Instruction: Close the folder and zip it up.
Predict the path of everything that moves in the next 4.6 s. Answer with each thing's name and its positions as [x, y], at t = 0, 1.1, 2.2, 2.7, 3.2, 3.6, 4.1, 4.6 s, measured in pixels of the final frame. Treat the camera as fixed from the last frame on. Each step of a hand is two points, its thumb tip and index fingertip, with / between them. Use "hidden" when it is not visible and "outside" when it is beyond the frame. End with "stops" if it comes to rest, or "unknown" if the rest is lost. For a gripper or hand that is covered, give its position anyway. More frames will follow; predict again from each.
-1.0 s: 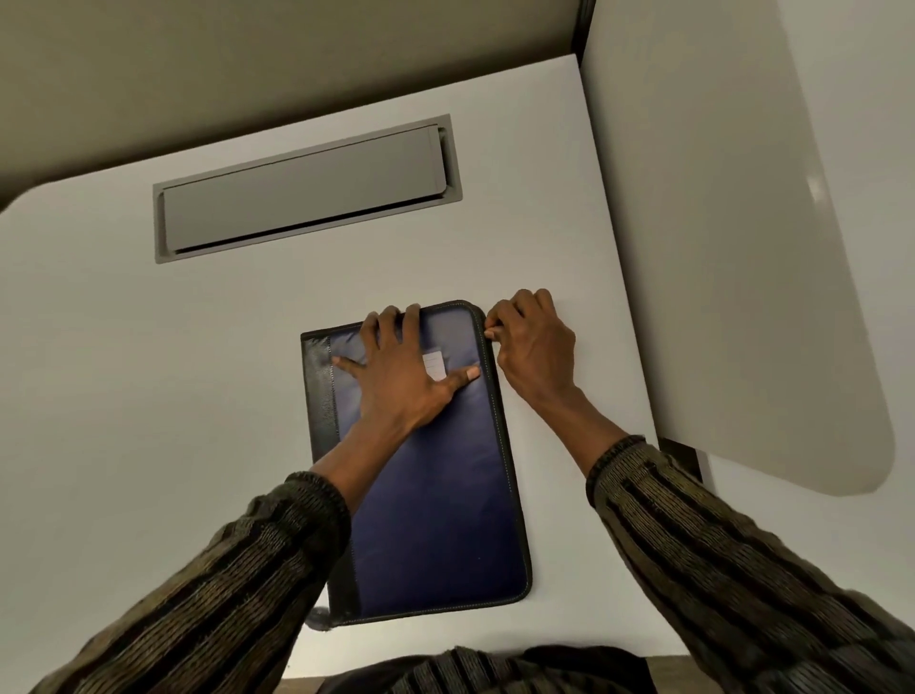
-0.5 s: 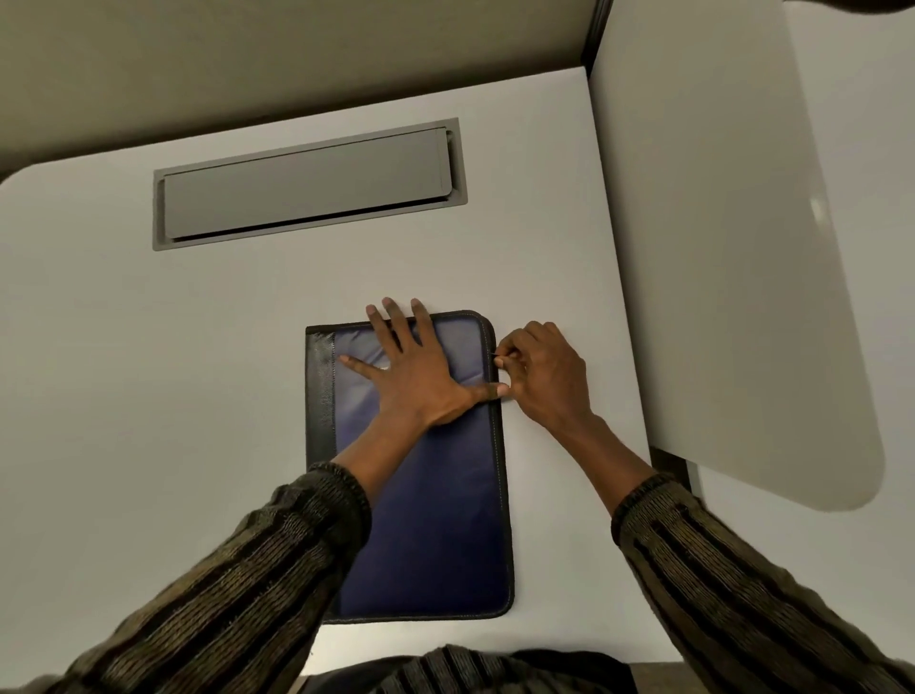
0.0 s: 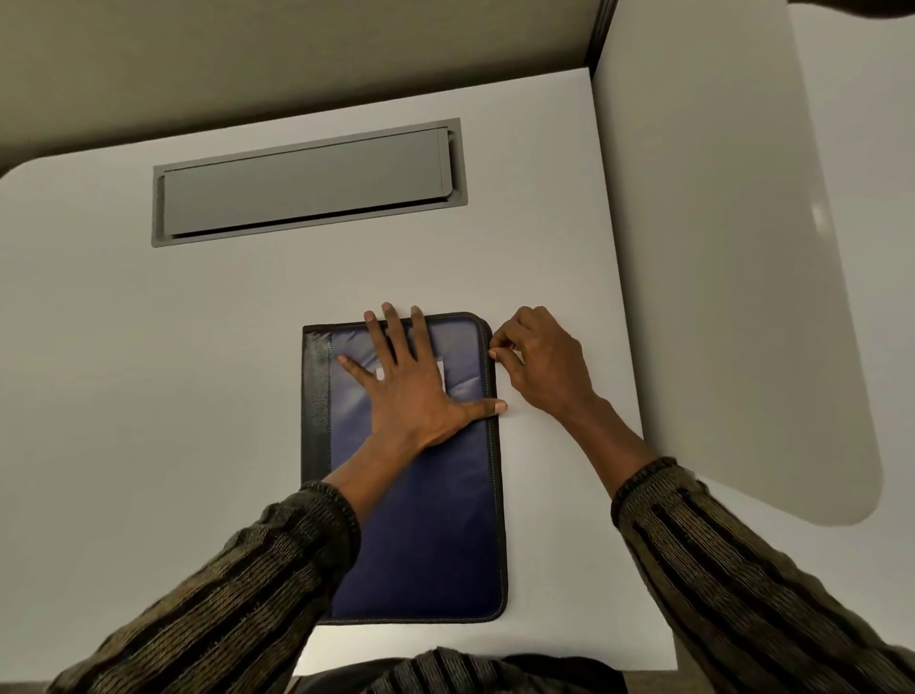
left hand: [506, 397]/[411, 310] [505, 455]/[401, 401] [504, 455]/[402, 398] [504, 456]/[402, 396] stops
right hand: [497, 348]/[502, 345] [502, 361]/[504, 361] [508, 377]/[505, 380] [507, 357]/[507, 361] [507, 324]/[505, 330] [504, 324]/[502, 327] [490, 310]/[483, 314] [455, 308]/[452, 311]

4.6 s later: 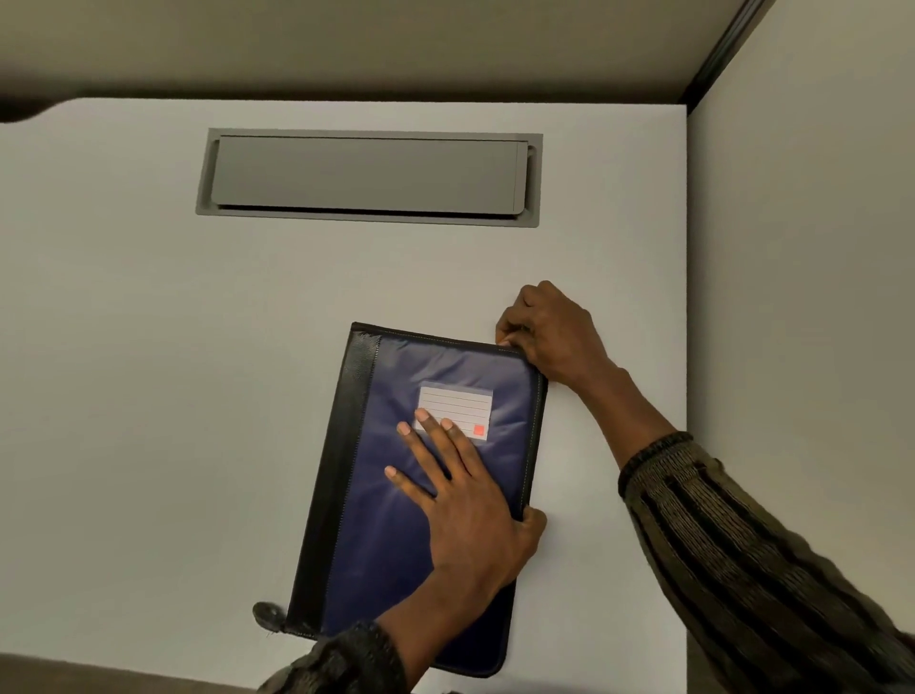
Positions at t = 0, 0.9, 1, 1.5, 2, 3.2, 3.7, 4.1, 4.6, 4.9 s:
left hand: [543, 506]/[444, 425] [540, 498]/[441, 422] [539, 499]/[441, 423] [548, 497]/[438, 426] [494, 454]/[373, 381] [494, 450]/[375, 382] [494, 449]/[374, 382] [491, 451]/[374, 382] [492, 456]/[372, 383] [468, 469]/[369, 386]
right hand: [509, 334]/[505, 337] [497, 330]/[491, 334] [476, 328]/[470, 331] [493, 330]/[486, 335] [449, 324]/[442, 328] [425, 320]/[419, 323] [428, 318]/[422, 323] [372, 311]/[364, 313] [440, 324]/[420, 325] [518, 395]/[528, 371]

